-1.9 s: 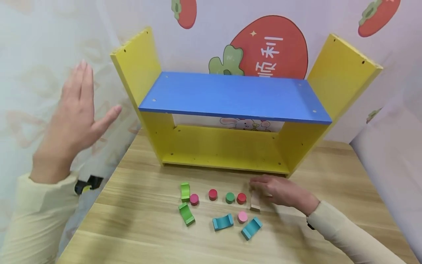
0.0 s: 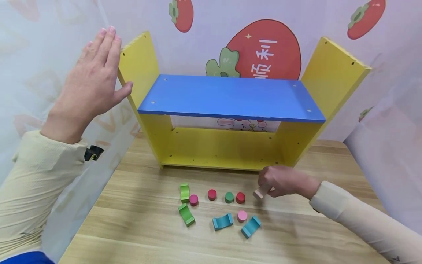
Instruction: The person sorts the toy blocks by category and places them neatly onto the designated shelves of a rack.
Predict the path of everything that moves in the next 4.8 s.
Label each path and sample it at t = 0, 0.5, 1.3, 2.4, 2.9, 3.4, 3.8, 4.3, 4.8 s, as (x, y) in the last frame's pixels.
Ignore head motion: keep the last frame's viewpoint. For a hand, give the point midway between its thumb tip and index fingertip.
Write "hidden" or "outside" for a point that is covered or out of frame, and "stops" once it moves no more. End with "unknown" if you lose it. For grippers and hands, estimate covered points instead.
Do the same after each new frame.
beige wooden arch block: (261, 191) (275, 172) (302, 114) (297, 110) stops
right hand: (267, 194) (282, 175) (309, 116) (307, 114) (301, 105) (276, 143) (258, 188) (254, 224) (250, 227)

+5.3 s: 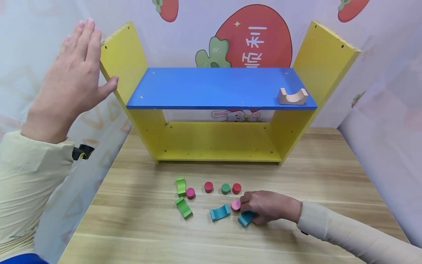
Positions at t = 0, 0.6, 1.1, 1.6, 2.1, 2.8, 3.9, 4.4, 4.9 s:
teal arch block: (247, 218) (251, 192) (256, 145) (263, 105) (264, 97) stops
right hand: (247, 218) (251, 197) (256, 152) (262, 107) (263, 98) (261, 98) (236, 178) (227, 209) (224, 213)

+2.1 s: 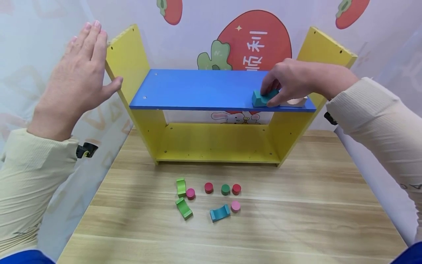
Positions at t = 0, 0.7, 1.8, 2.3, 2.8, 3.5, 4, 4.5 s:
teal arch block: (220, 213) (220, 213) (220, 213) (220, 213) (221, 212) (223, 191) (229, 150) (236, 95)
right hand: (264, 100) (262, 100) (237, 178) (228, 209) (224, 213) (229, 192) (238, 150) (245, 94)

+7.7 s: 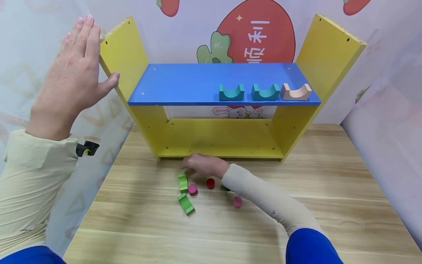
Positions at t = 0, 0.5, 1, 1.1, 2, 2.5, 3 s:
lime green arch block: (183, 183) (183, 184) (186, 180) (187, 178) (189, 154) (187, 111) (191, 89)
right hand: (184, 175) (182, 181) (190, 181) (191, 179) (195, 154) (197, 114) (199, 90)

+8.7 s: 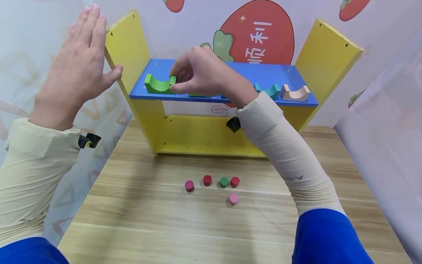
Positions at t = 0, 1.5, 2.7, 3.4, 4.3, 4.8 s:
red cylinder block: (207, 180) (207, 180) (207, 180) (207, 179) (238, 158) (261, 150)
right hand: (170, 87) (171, 76) (208, 171) (206, 182) (239, 162) (261, 152)

